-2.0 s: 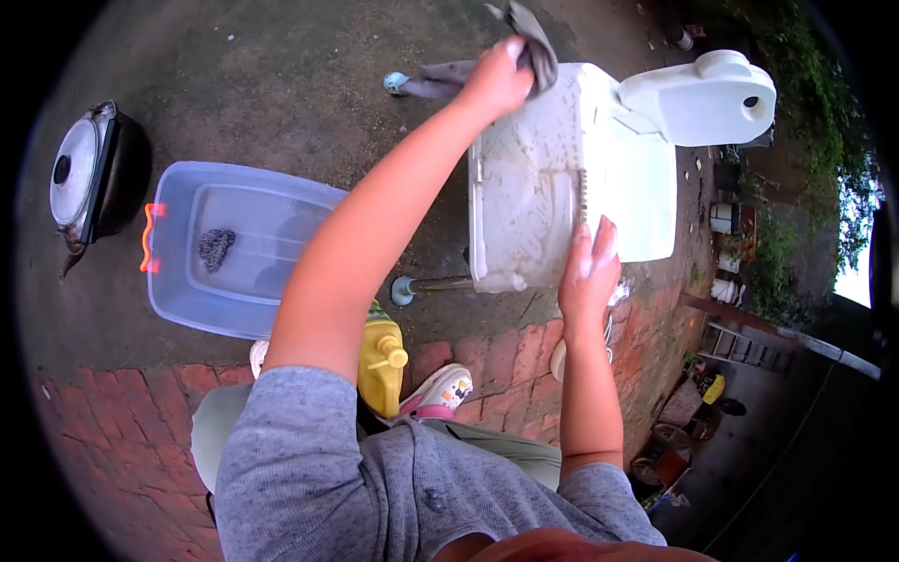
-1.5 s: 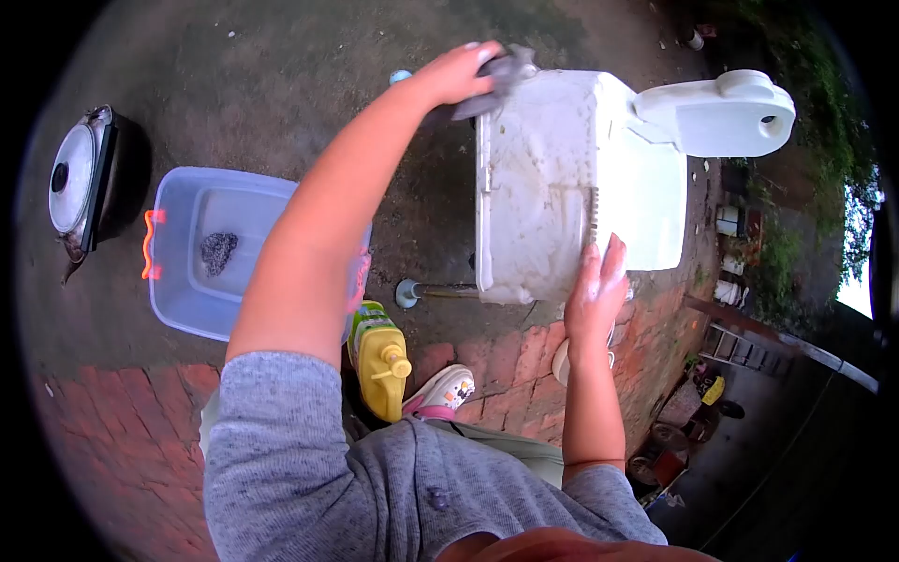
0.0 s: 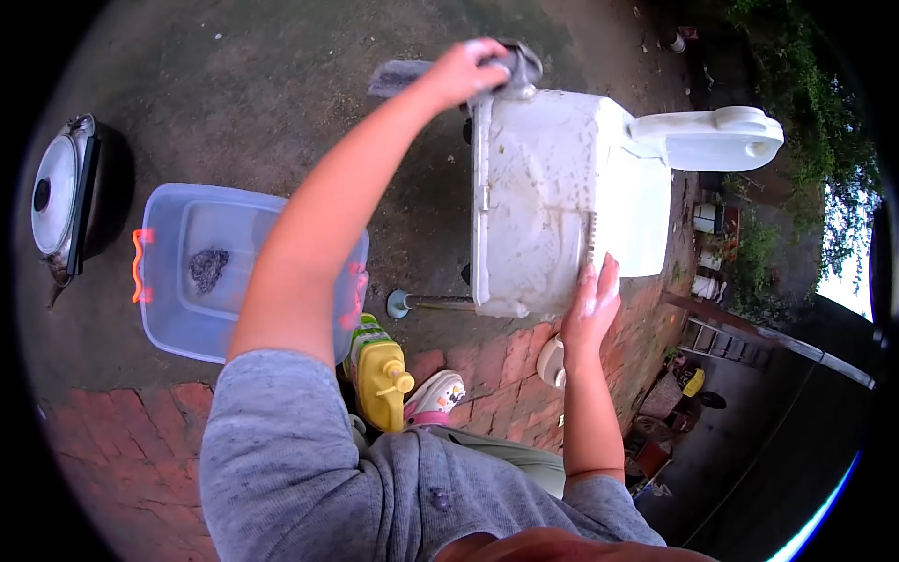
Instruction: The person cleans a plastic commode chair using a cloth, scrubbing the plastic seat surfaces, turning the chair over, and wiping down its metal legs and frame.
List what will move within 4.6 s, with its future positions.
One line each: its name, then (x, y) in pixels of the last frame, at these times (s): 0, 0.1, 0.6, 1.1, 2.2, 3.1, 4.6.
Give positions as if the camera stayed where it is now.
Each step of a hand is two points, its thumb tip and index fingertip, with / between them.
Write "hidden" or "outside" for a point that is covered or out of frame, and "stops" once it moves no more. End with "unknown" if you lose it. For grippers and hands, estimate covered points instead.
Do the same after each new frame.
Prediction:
grey cleaning cloth: (511, 67) (496, 76) (616, 78) (545, 84) (539, 88) (482, 101) (468, 107)
left hand: (503, 75)/(504, 57) (493, 87)/(492, 68) (602, 91)/(607, 71) (561, 96)/(553, 89) (565, 125)/(556, 110) (541, 141)/(530, 121) (511, 140)/(507, 101)

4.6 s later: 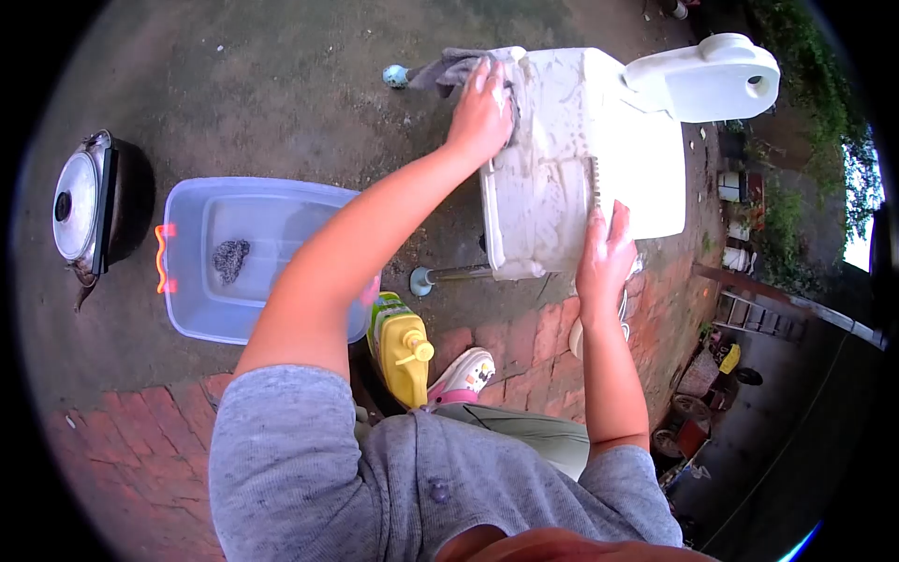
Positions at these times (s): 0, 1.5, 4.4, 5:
white plastic commode chair: (587, 160) (585, 158) (566, 232) (566, 232)
grey cleaning cloth: (461, 73) (482, 91) hidden (478, 294)
yellow detergent bottle: (400, 350) (400, 350) hidden (550, 317)
left hand: (507, 99)/(498, 64) (482, 69)/(463, 65) unknown

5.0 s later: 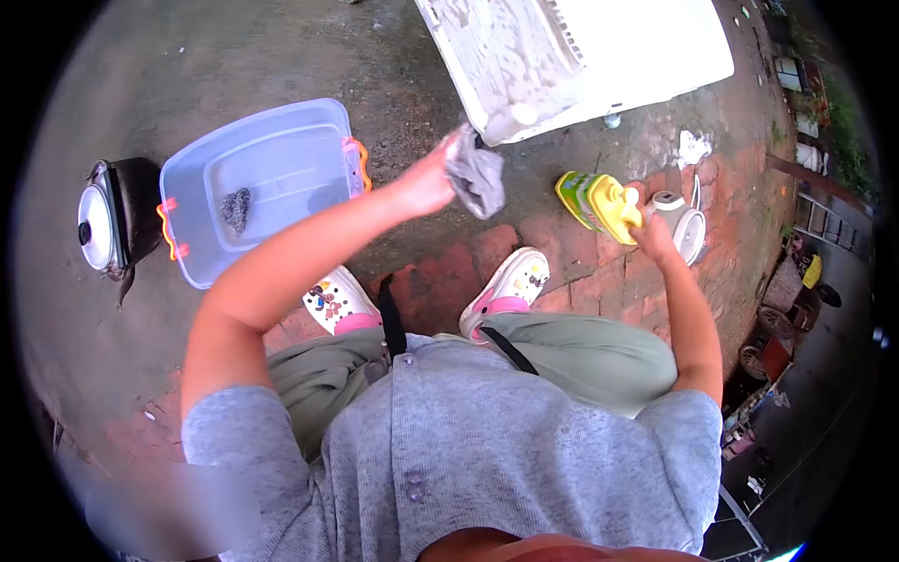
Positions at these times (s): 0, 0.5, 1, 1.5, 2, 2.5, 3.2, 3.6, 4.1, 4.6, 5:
white plastic commode chair: (565, 53) (565, 53) (565, 53) (565, 53) (565, 53) (565, 53) (565, 53) (565, 53) (565, 53) (531, 106) (534, 95)
grey cleaning cloth: (475, 174) (486, 161) (488, 166) (458, 180) (439, 174) (448, 204) (430, 176) (447, 187) (464, 193) (476, 201) (466, 193)
left hand: (478, 168)/(485, 128) (472, 158)/(471, 144) (475, 156)/(475, 140) (451, 172)/(450, 156) (426, 214)/(426, 197) (434, 224)/(432, 203) (412, 179)/(405, 167) (437, 190)/(433, 158) (431, 203)/(416, 194) (494, 167)/(477, 162) (519, 150)/(498, 159)
right hand: (631, 228)/(633, 212) (660, 208)/(665, 188) (579, 214)/(573, 198) (535, 233)/(528, 214) (444, 209)/(460, 170) (469, 215)/(472, 203) (427, 181)/(451, 185) (451, 191)/(455, 176) (482, 185)/(494, 186) (500, 200)/(497, 209) (441, 206)/(469, 193)

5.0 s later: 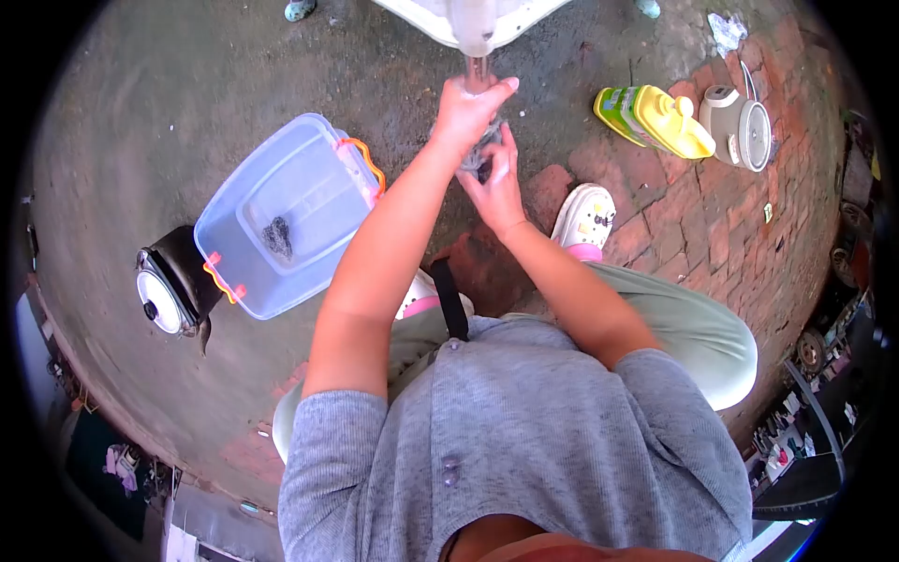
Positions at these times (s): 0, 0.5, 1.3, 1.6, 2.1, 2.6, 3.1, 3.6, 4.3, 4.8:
white plastic commode chair: (475, 20) (444, 10) (443, 16) (437, 15) (437, 14) (445, 15) (453, 5) (460, 12) (473, 24) (463, 28)
grey cleaning cloth: (483, 149) (492, 143) (473, 142) (471, 145) (483, 127) (490, 142) (493, 146) (496, 151) (481, 148) (474, 144)
left hand: (515, 85)/(494, 103) (497, 82)/(475, 97) (487, 86)/(471, 97) (485, 84)/(471, 98) (485, 82)/(471, 97) (493, 81)/(474, 96) (500, 82)/(479, 93) (503, 84)/(486, 96) (506, 88)/(495, 98) (498, 88)/(485, 100)
right hand: (462, 170)/(487, 148) (486, 139)/(469, 120) (465, 110)/(453, 123) (480, 115)/(470, 126) (451, 151)/(478, 122) (491, 127)/(474, 115) (450, 106)/(443, 117) (490, 160)/(498, 128) (465, 148)/(480, 128) (459, 141)/(476, 126)

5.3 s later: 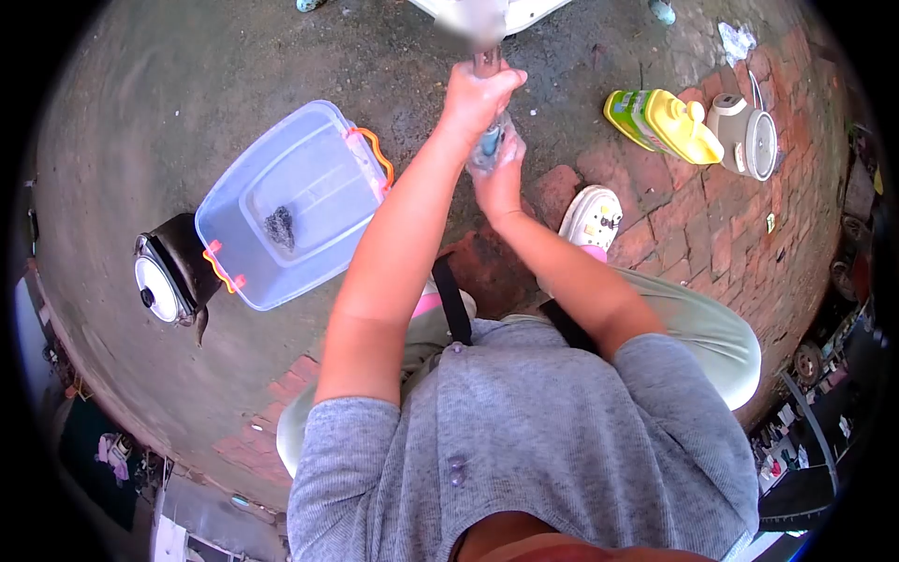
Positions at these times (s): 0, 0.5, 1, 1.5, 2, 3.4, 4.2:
white plastic commode chair: (486, 14) (481, 12) (479, 14) (482, 13) (505, 10) outside outside
grey cleaning cloth: (492, 146) (500, 153) (487, 142) (493, 136) (496, 128) (503, 140) (537, 187)
left hand: (518, 75)/(503, 87) (517, 70)/(501, 78) (509, 76)/(494, 88) (511, 74)/(497, 86) (518, 78)/(505, 86) (519, 68)/(501, 82) (555, 113)/(545, 97)
right hand: (472, 151)/(503, 120) (504, 138)/(490, 136) (490, 117)/(481, 122) (487, 104)/(475, 109) (463, 134)/(494, 116) (514, 121)/(499, 113) (535, 175)/(538, 164)

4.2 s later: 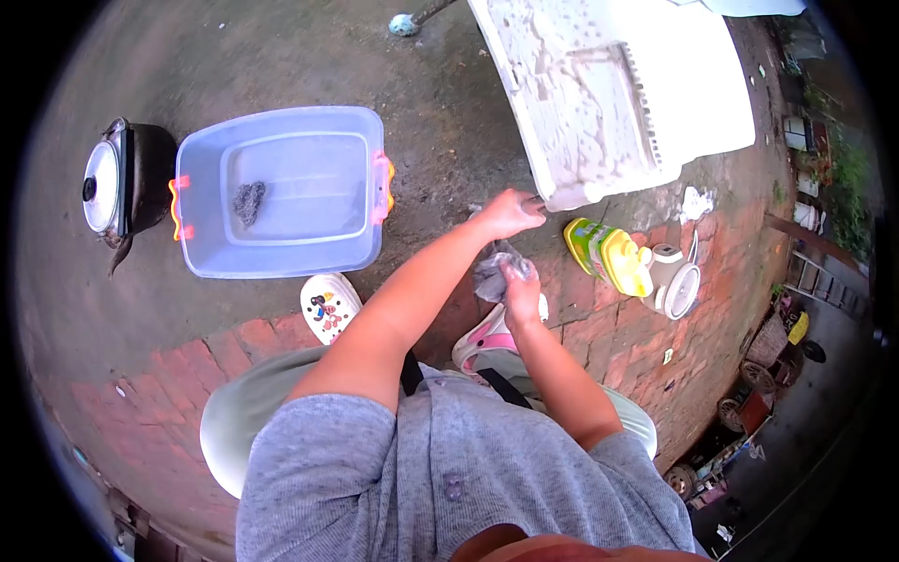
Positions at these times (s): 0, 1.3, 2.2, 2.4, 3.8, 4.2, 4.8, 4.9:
white plastic commode chair: (618, 87) (577, 22) (580, 27) (577, 21) (583, 25) (589, 23) (609, 15) (609, 16)
grey cleaning cloth: (499, 273) (449, 9) (425, 24) (422, 26) (375, 52) (398, 44) (378, 38) (400, 33)
left hand: (542, 221)/(537, 205) (435, 24)/outside (424, 26)/(424, 12) (417, 26)/(420, 13) (370, 64)/(373, 35) (391, 49)/(382, 28) (374, 20)/(387, 11) (387, 17)/(395, 13)
right hand: (503, 262)/(506, 255) (605, 82)/(642, 12) (615, 102)/(660, 39) (615, 93)/(652, 32) outside outside outside outside

